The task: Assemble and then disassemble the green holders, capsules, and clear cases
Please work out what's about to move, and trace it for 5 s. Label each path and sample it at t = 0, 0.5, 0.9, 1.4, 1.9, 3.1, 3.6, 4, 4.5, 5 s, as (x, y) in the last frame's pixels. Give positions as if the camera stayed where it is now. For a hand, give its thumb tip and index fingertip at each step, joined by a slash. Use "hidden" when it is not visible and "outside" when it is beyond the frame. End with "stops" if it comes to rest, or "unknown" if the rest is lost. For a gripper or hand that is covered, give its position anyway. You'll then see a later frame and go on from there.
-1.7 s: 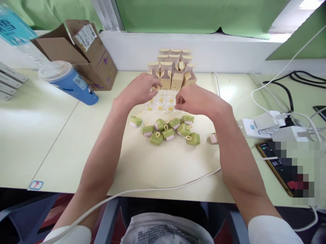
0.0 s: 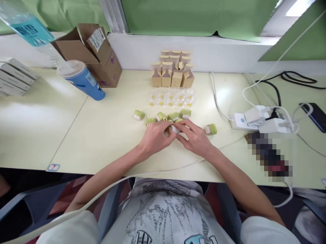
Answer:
green holder with yellow loop: (170, 129) (172, 123) (148, 104) (147, 108) (130, 104) (132, 109) stops
pale pink capsule: (175, 129) (182, 124) (192, 124) (177, 136) (174, 139) (185, 130) (189, 128) (188, 126) stops
green holder with yellow loop: (212, 129) (212, 129) (212, 129) (212, 129) (212, 129) (212, 129) (212, 129) (211, 128) (189, 141) (187, 141)
pale pink capsule: (207, 129) (207, 129) (207, 129) (207, 129) (207, 129) hidden hidden (206, 128) (182, 141) (182, 142)
left hand: (168, 129)/(174, 126) (178, 135)/(178, 121) (153, 111)/(148, 98) (147, 110)/(145, 102) (132, 106)/(131, 100) unknown
right hand: (175, 132)/(169, 125) (175, 133)/(182, 120) (188, 128)/(188, 119) (178, 138)/(173, 133) (174, 142)/(169, 137) (183, 136)/(178, 132) (187, 129)/(187, 123) (211, 133)/(207, 123) (183, 144)/(177, 131) (185, 144)/(175, 136)

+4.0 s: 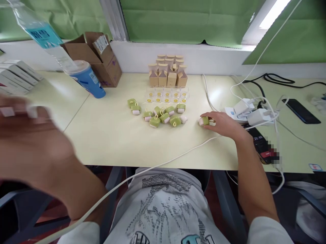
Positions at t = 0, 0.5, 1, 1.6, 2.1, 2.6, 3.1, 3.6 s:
green holder with yellow loop: (131, 103) (131, 103) (131, 103) (131, 103) (131, 103) (131, 103) (135, 111) (137, 110)
green holder with yellow loop: (205, 121) (183, 123) (182, 125) (180, 127) (194, 121) (203, 110) (198, 111) (193, 111)
pale pink capsule: (201, 121) (177, 125) (178, 131) (171, 123) (174, 130) (176, 135) stops
green holder with yellow loop: (136, 108) (136, 108) (136, 108) (136, 108) (136, 108) (136, 108) (138, 116) (138, 117)
right hand: (205, 126)/(201, 117) (178, 127)/(173, 118) (180, 133)/(172, 127) (180, 126)/(178, 120) (188, 123)/(188, 115) (198, 115)/(196, 105) (193, 110)/(183, 102) (194, 103)/(191, 95)

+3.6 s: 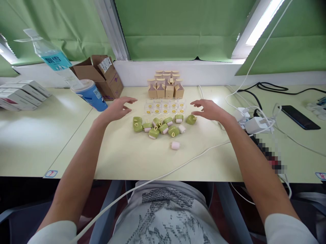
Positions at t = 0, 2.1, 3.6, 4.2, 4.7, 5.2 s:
green holder with yellow loop: (137, 121) (160, 97) (162, 86) (162, 81) (165, 85) (167, 96)
green holder with yellow loop: (192, 119) hidden (168, 82) (171, 74) (171, 78) (177, 96)
left hand: (135, 110)/(138, 102) (161, 104)/(166, 94) (167, 92)/(170, 79) (169, 88)/(169, 75) (173, 93)/(170, 77) (167, 102)/(173, 90)

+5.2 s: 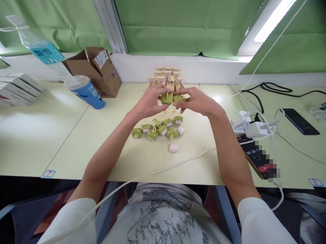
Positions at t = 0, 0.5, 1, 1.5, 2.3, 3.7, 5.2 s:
green holder with yellow loop: (167, 98) (176, 98) (190, 111) stops
green holder with yellow loop: (178, 99) (187, 98) (197, 108) (198, 111) stops
green holder with yellow loop: (137, 133) (137, 133) (137, 133) (137, 132) (155, 145) (160, 143) (200, 125)
pale pink capsule: hidden hidden hidden hidden hidden (146, 133) (185, 145)
left hand: (167, 104)/(173, 92) (167, 107)/(169, 86) (158, 105)/(159, 100) (136, 137)/(135, 127) (163, 152)/(162, 142) (152, 139)/(149, 130) (160, 138)/(164, 134)
right hand: (170, 104)/(172, 99) (176, 104)/(179, 98) (196, 115)/(192, 108) (193, 105)/(190, 95) (166, 153)/(153, 145) (164, 149)/(162, 152) (197, 128)/(197, 120)

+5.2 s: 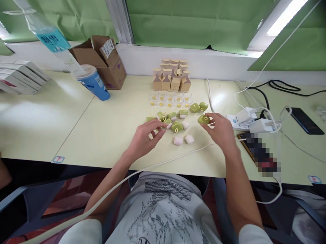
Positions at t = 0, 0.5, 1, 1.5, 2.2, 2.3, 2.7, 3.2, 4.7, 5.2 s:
green holder with yellow loop: (183, 113) (183, 113) (184, 107) (163, 122) (162, 126) (163, 127) (164, 127) (172, 119) (193, 118) (193, 118)
pale pink capsule: (183, 117) (183, 117) (175, 121) (165, 127) hidden hidden hidden (157, 126) (167, 140) (167, 140)
green holder with yellow loop: (177, 127) (177, 127) (177, 127) hidden hidden hidden hidden hidden (170, 126) (172, 123)
left hand: (166, 130)/(169, 127) (161, 128)/(165, 129) (161, 128)/(166, 127) (165, 124)/(164, 117) (171, 135)/(165, 118) (171, 135)/(166, 119) (168, 133)/(167, 119) (163, 131)/(159, 115) (167, 132)/(169, 119) (169, 131)/(170, 121)
right hand: (200, 123)/(201, 116) (195, 114)/(195, 107) (182, 113)/(183, 106) (169, 128)/(163, 115) (170, 130)/(162, 122) (170, 131)/(162, 122) (171, 130)/(163, 123) (172, 123)/(171, 112) (175, 124)/(171, 118) (168, 128)/(169, 119)

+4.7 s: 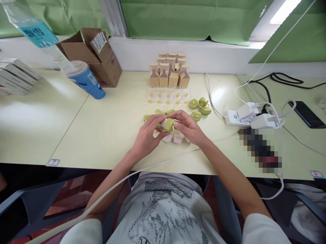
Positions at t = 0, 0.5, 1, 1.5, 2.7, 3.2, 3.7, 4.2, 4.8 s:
green holder with yellow loop: (169, 125) (170, 121) (173, 117) (176, 113) (204, 120) (203, 124) (208, 121) (208, 120) (209, 118)
pale pink capsule: (164, 123) (166, 122) (168, 128) (158, 119) (156, 142) stops
green holder with pink capsule: hidden hidden hidden hidden (154, 125) (155, 130) (154, 130) (160, 124) (171, 132)
left hand: (167, 130)/(168, 117) (168, 130)/(169, 119) (165, 130)/(171, 123) (159, 125)/(158, 118) (151, 130)/(153, 127) (154, 134)/(156, 127) (155, 134)/(159, 122) (160, 129)/(160, 118) (167, 135)/(170, 128)
right hand: (175, 122)/(170, 116) (167, 127)/(167, 117) (170, 130)/(169, 125) (180, 115)/(179, 109) (212, 119)/(208, 117) (205, 126)/(203, 117) (209, 125)/(207, 120) (197, 123)/(195, 118) (173, 137)/(167, 126)

